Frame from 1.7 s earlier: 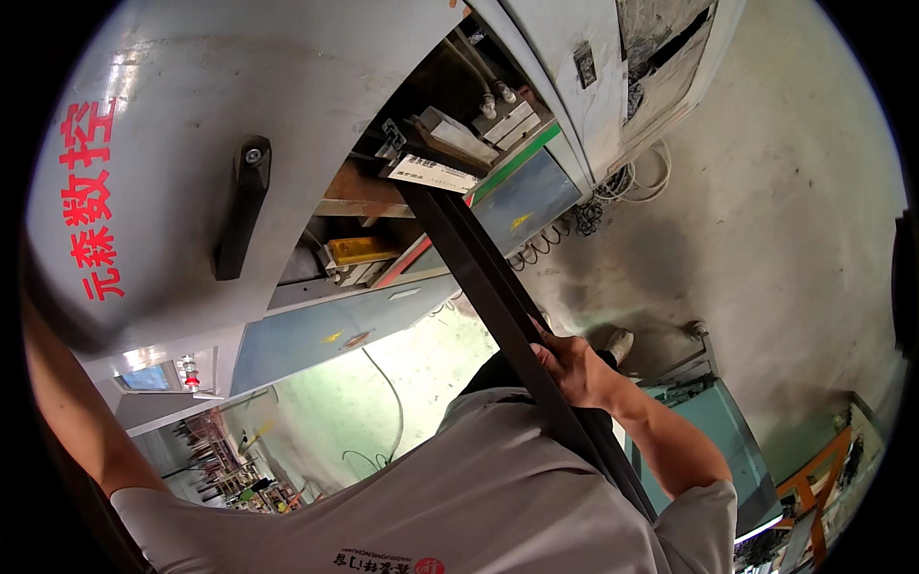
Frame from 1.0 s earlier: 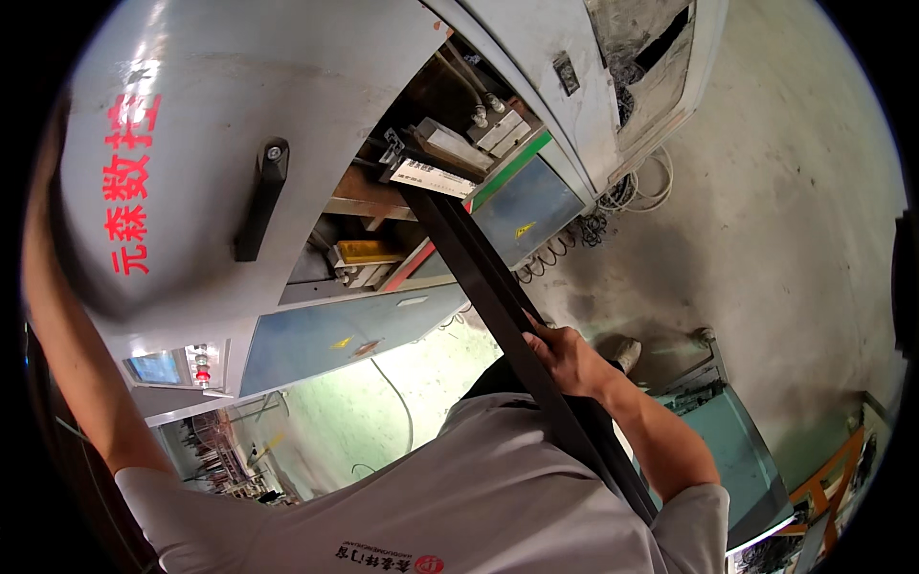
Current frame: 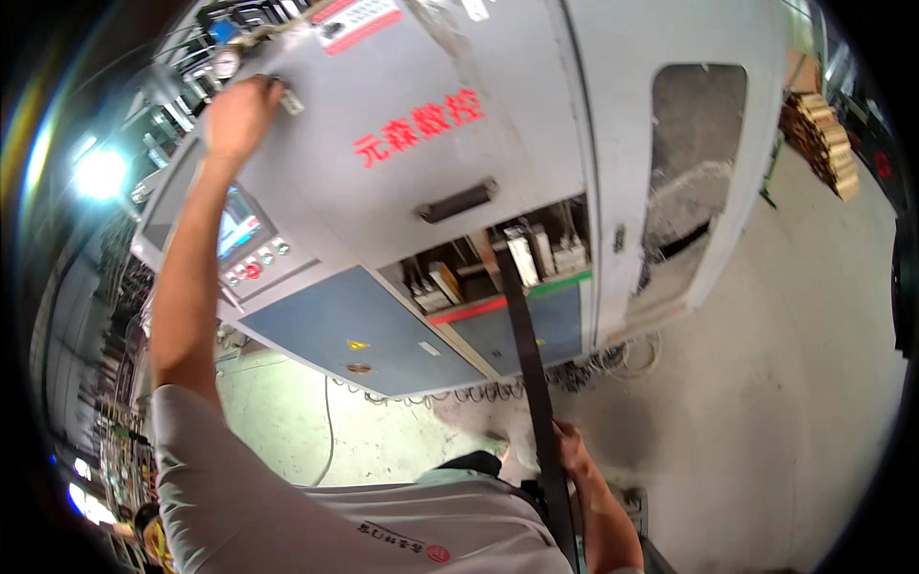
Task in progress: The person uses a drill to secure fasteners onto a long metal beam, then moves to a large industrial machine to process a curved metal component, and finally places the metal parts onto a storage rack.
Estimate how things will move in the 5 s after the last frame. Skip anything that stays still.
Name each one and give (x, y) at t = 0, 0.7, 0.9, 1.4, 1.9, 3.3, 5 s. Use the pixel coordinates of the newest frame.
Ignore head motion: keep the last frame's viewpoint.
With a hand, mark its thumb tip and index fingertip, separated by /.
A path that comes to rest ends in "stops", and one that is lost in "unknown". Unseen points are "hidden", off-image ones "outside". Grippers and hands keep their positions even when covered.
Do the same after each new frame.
long black metal profile: (536, 387) (543, 394) (548, 398) (560, 404) (532, 410) (213, 368) hidden
left hand: (273, 88)/(255, 96) (259, 83)/(263, 88) (267, 95)/(282, 101) (548, 391)/(547, 386) (558, 384)/(551, 380) (270, 379)/(268, 382) (258, 438)/(263, 442)
right hand: (546, 430)/(538, 427) (540, 422)/(535, 426) (538, 421)/(532, 423) (539, 434)/(534, 429) (562, 416)/(572, 404) (222, 308)/(224, 304) (194, 377)/(196, 376)

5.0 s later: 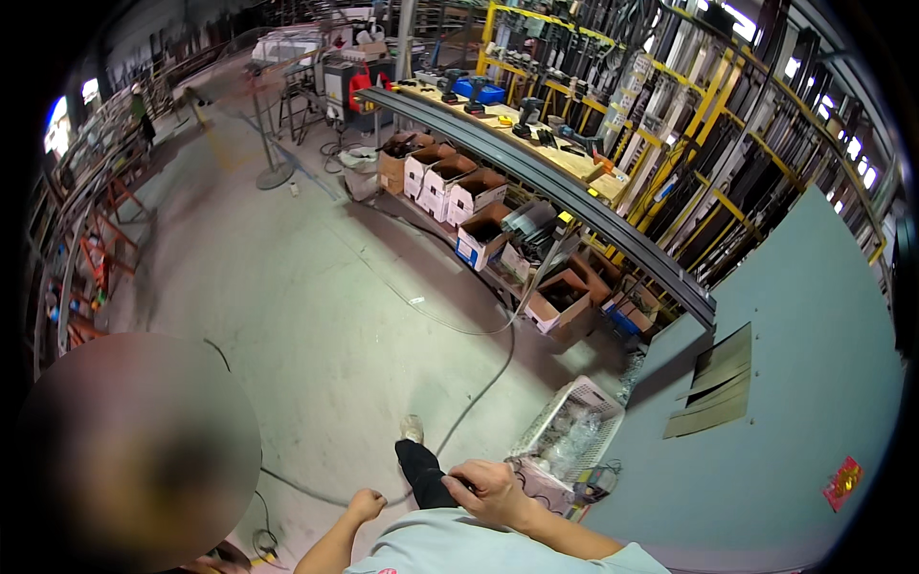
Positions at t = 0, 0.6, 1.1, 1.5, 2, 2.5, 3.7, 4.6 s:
long dark brown metal profile: (538, 181) (538, 181) (538, 181) (455, 195) (460, 189) (469, 197) (447, 201) (517, 253)
long dark brown metal profile: (546, 171) (546, 171) (546, 171) (546, 171) (476, 195) (483, 201) (452, 204) (526, 253)
left hand: (382, 501)/(379, 503) (344, 338)/(341, 344) (420, 173)/(417, 173) (437, 139)/(441, 132) (467, 114)/(457, 115) (475, 124)/(464, 128) (465, 137)/(457, 139) (441, 139)/(449, 146)
right hand: (450, 480)/(455, 477) (420, 244)/(424, 244) (483, 178)/(489, 176) (516, 195)/(524, 176) (533, 148)/(540, 155) (535, 152)/(543, 164) (512, 184)/(527, 164) (452, 137)/(461, 124)

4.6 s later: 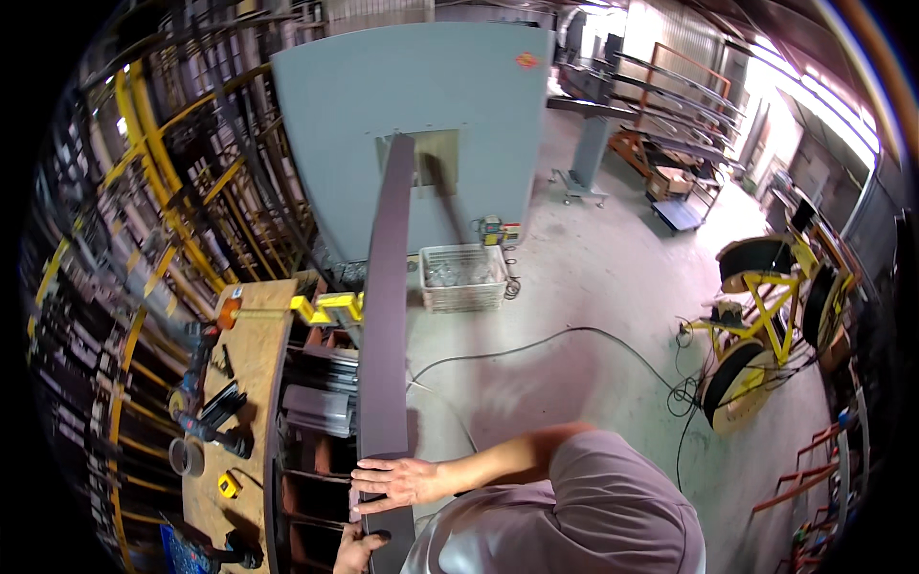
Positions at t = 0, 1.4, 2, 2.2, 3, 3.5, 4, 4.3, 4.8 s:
long dark brown metal profile: (383, 387) (738, 172) (747, 149) (738, 141) (700, 119) (684, 103) (653, 80) (630, 72) (615, 69)
long dark brown metal profile: (368, 387) (730, 199) (749, 176) (742, 165) (704, 126) (683, 99) (650, 78) (619, 75) (600, 74)
left hand: (382, 537)/(372, 523) (693, 264)/(685, 250) (717, 193)/(716, 175) (713, 179)/(713, 163) (700, 143)/(700, 135) (681, 116)/(678, 107) (651, 90)/(646, 84) (634, 80)/(632, 79) (615, 74)/(614, 73)
right hand: (390, 499)/(357, 506) (734, 220)/(719, 216) (753, 170)/(743, 159) (742, 158)/(735, 154) (706, 128)/(710, 130) (684, 102)/(688, 100) (659, 86)/(659, 83) (649, 88)/(648, 84) (633, 85)/(632, 78)

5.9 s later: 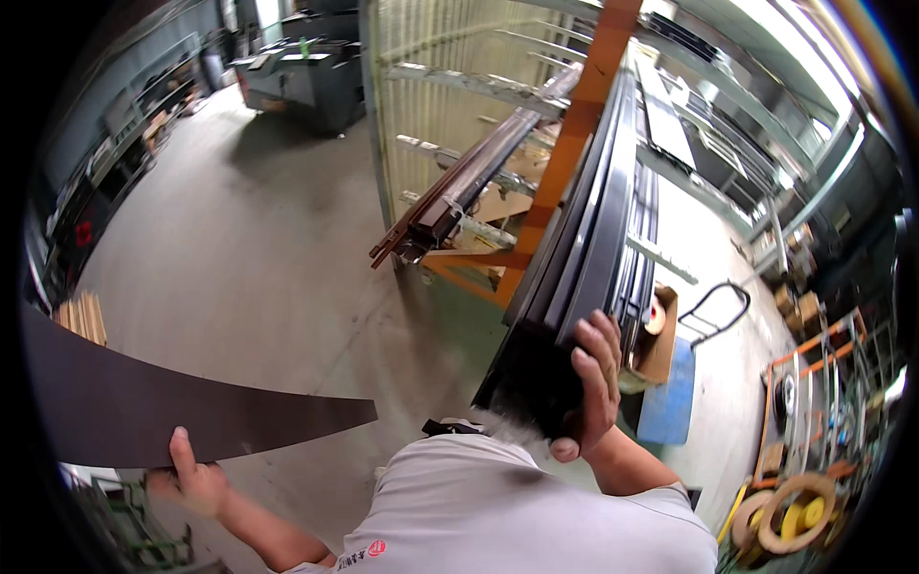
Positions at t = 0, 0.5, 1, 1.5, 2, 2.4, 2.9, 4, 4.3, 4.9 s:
long dark brown metal profile: (151, 416) (130, 359) (139, 366) (132, 386) (88, 377) (78, 353) (55, 332) hidden hidden hidden
long dark brown metal profile: (146, 433) (121, 374) (131, 382) (125, 398) (79, 408) (69, 373) (48, 354) hidden hidden hidden
bundle of black metal profiles: (582, 265) (573, 269) (593, 205) (621, 146) hidden hidden hidden hidden hidden hidden
left hand: (171, 432)/(161, 420) (152, 381)/(140, 358) (157, 388)/(146, 368) (166, 407)/(148, 386) (137, 424)/(130, 430) (124, 397)/(110, 393) (109, 368)/(99, 372) (87, 333)/(85, 341) (65, 320)/(60, 327) (74, 365)/(75, 372)
right hand: (561, 449)/(576, 350) (566, 409)/(617, 362) (605, 300)/(628, 274) (633, 194)/(641, 183) (359, 297)/(356, 302) (187, 288)/(187, 288) (84, 310)/(80, 312) (43, 319)/(43, 326) unknown

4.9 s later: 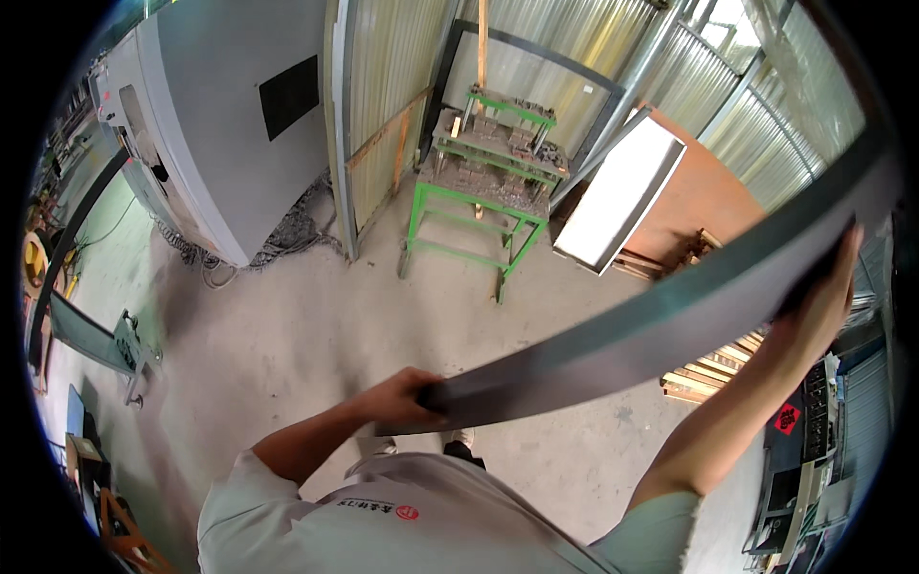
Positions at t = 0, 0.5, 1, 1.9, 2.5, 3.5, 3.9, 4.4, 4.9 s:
long dark brown metal profile: (603, 359) (500, 278) (438, 295) (405, 298) (408, 290) (476, 266) (494, 279) (515, 294) (517, 286)
long dark brown metal profile: (596, 337) (488, 271) (427, 292) (398, 295) (394, 287) stops
left hand: (444, 421)/(453, 401) (424, 410)/(423, 399) (394, 441)/(392, 442) (377, 410)/(377, 410) (382, 384)/(367, 373) (454, 394)/(449, 402) (476, 382)/(468, 390) (508, 384)/(500, 393) (511, 382)/(503, 390)
right hand: (850, 229)/(832, 212) (572, 136)/(577, 135) (461, 164)/(505, 167) (416, 206)/(443, 203) (419, 202)/(448, 200) (494, 188)/(488, 193) (506, 204)/(512, 213) (521, 215)/(522, 225) (519, 207)/(520, 214)

